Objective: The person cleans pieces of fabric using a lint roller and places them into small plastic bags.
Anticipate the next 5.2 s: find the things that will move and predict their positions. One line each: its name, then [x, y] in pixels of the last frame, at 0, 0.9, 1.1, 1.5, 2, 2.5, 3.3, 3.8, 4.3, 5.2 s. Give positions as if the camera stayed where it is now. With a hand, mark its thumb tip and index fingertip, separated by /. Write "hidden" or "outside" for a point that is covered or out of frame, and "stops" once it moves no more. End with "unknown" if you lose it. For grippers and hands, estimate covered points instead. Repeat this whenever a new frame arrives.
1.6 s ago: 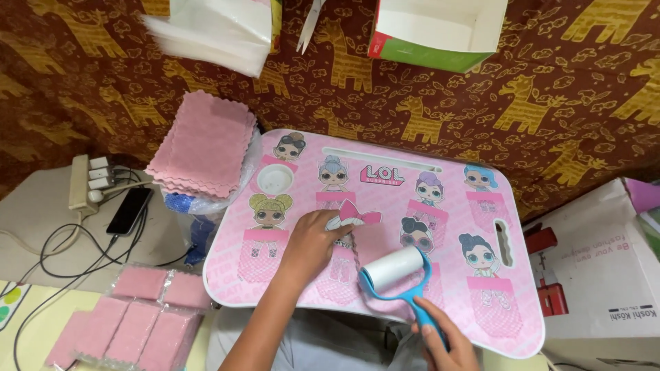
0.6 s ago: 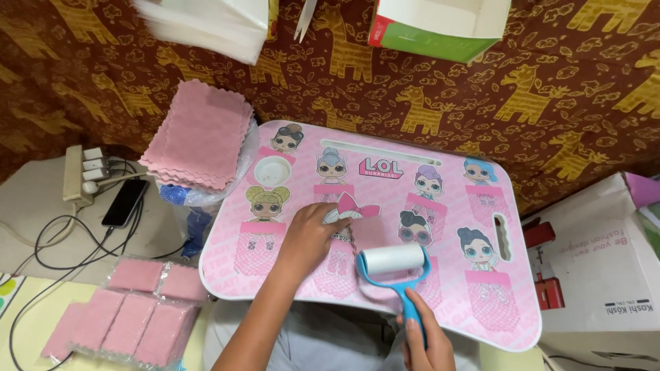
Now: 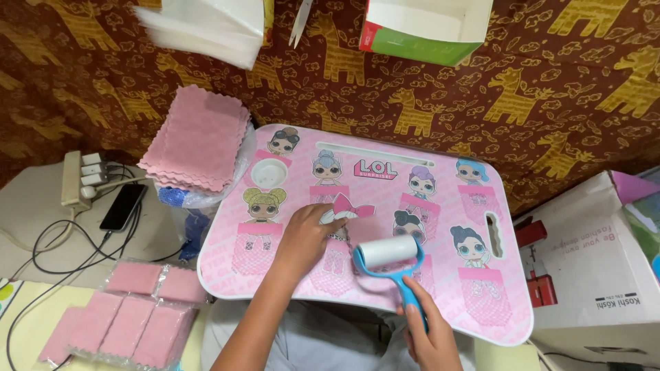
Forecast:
blue lint roller with white roll: [395, 271] [393, 242] [399, 244] [377, 235] [387, 240] [394, 257] [388, 251] [385, 244] [398, 285] [416, 249]
right hand: [411, 309]/[406, 281] [425, 253]/[407, 241] [433, 258]/[413, 246] [408, 247]/[389, 235] [418, 252]/[400, 238] [423, 277]/[407, 259] [400, 287]/[395, 261] [393, 279]/[391, 253] [415, 332]/[409, 303] [453, 262]/[432, 251]

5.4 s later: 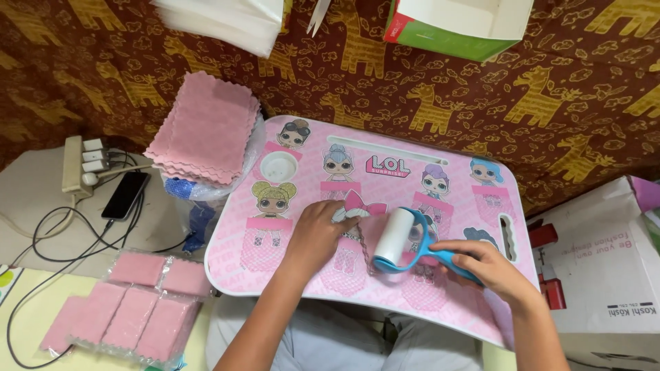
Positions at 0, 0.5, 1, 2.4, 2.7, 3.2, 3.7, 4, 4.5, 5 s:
blue lint roller with white roll: [419, 247] [408, 243] [457, 261] [472, 251] [466, 254] [412, 278] [392, 243] [406, 286] [396, 251] [397, 258]
folded pink cloth with scalloped edges: [378, 241] [378, 241] [378, 241] [397, 246] [386, 248] stops
left hand: [339, 225]/[358, 222] [340, 225]/[358, 221] [347, 231]/[364, 209] [383, 244]/[392, 233] [356, 243]/[365, 236] [351, 242]/[367, 223] [341, 231]/[352, 207] [349, 232]/[362, 219] [347, 234]/[362, 213] [340, 236]/[360, 210]
right hand: [455, 260]/[435, 247] [442, 258]/[422, 244] [486, 299]/[474, 272] [492, 287]/[484, 264] [486, 291]/[478, 267] [439, 318]/[428, 293] [405, 274]/[401, 250] [424, 328]/[420, 303] [405, 287]/[403, 261] [425, 283]/[409, 263]

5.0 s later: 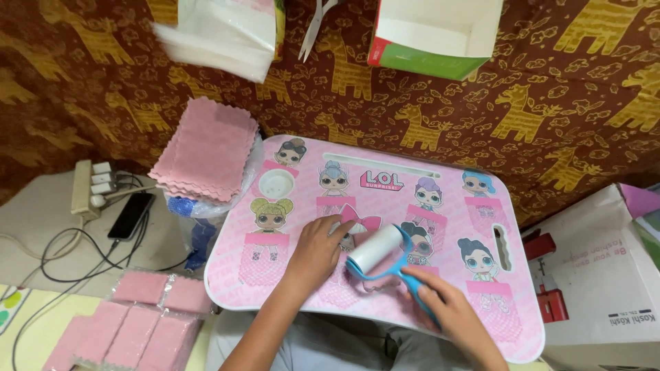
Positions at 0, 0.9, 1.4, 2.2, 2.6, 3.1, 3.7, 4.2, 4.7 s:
blue lint roller with white roll: [392, 267] [374, 240] [395, 247] [404, 281] [399, 270] [394, 259] [411, 309] [396, 248] [388, 245]
right hand: [420, 291]/[404, 272] [405, 249]/[386, 237] [429, 257]/[408, 245] [422, 321]/[417, 291] [406, 311]/[406, 281] [402, 296]/[402, 267] [430, 355]/[426, 326] [425, 266]/[406, 248] [418, 263]/[400, 244]

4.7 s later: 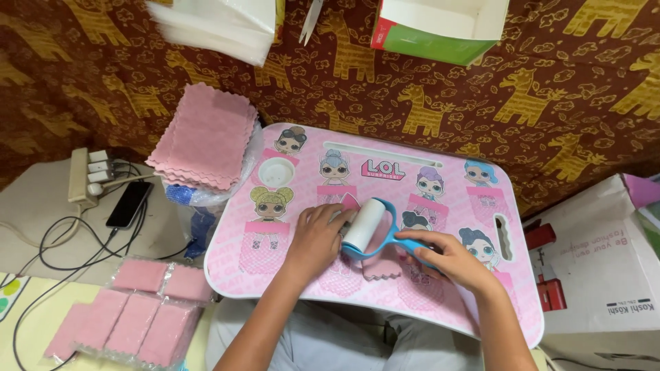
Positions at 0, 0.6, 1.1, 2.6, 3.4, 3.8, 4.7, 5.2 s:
blue lint roller with white roll: [387, 236] [396, 241] [399, 285] [511, 107] [435, 16] stops
left hand: [334, 233]/[353, 213] [341, 236]/[355, 216] [346, 237]/[361, 219] [346, 239]/[362, 219] [346, 229]/[361, 213] [316, 190]/[324, 171] [209, 14]/outside outside
right hand: [416, 253]/[398, 235] [422, 263]/[406, 242] [413, 330]/[410, 300] [507, 180]/[544, 139] [378, 160]/[351, 150] [406, 192]/[405, 175] [400, 192]/[400, 174] [399, 193]/[400, 176]

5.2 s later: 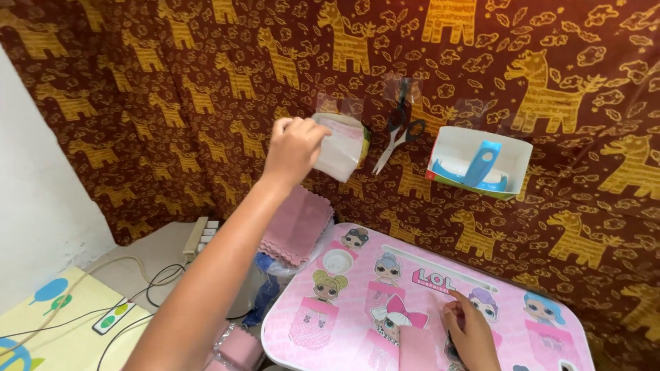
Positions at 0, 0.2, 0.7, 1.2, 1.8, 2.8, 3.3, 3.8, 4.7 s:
folded pink cloth with scalloped edges: [418, 350] [418, 350] [418, 350] [418, 350] [418, 350] [477, 310] [456, 310] [449, 321] [444, 329]
small clear plastic bag: [338, 146] [342, 148] [423, 272] [417, 342] [378, 346] [389, 358] [406, 369] [405, 366] [399, 365]
left hand: [319, 139]/[331, 131] [333, 129]/[344, 128] [432, 321]/[437, 313] [407, 354]/[411, 331] [375, 305]/[377, 309] [391, 321]/[390, 319] [410, 332]/[407, 329] [413, 328]/[414, 330] [416, 323]/[415, 329]
right hand: [446, 313]/[449, 296] [447, 314]/[448, 294] [487, 322]/[439, 300] [441, 321]/[428, 311] [426, 337]/[423, 333] [505, 312]/[510, 306] [473, 305]/[478, 297] [456, 312]/[462, 299] [439, 322]/[443, 308]

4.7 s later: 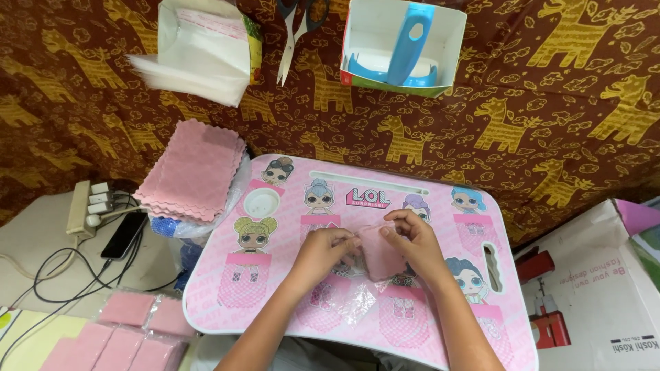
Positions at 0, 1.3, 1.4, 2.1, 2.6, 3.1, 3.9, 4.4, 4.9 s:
folded pink cloth with scalloped edges: [382, 251] [369, 232] [369, 234] [368, 239] [366, 242] [367, 235] [367, 246] [366, 235] [365, 225]
small clear plastic bag: [349, 285] [364, 257] [364, 256] [366, 252] [366, 250] [368, 229] [366, 229] [367, 216] [370, 204]
left hand: [358, 242]/[359, 247] [350, 228]/[355, 219] [350, 231]/[354, 220] [352, 228]/[356, 220] [349, 229]/[357, 223] [349, 222]/[353, 217] [350, 221]/[333, 196] [351, 220]/[351, 201] [342, 213]/[350, 207]
right hand: [380, 234]/[382, 219] [385, 231]/[384, 220] [384, 230]/[382, 221] [386, 230]/[382, 224] [382, 233]/[379, 226] [396, 217]/[414, 187] [384, 223]/[383, 214] [383, 223]/[381, 209] [393, 215]/[388, 201]

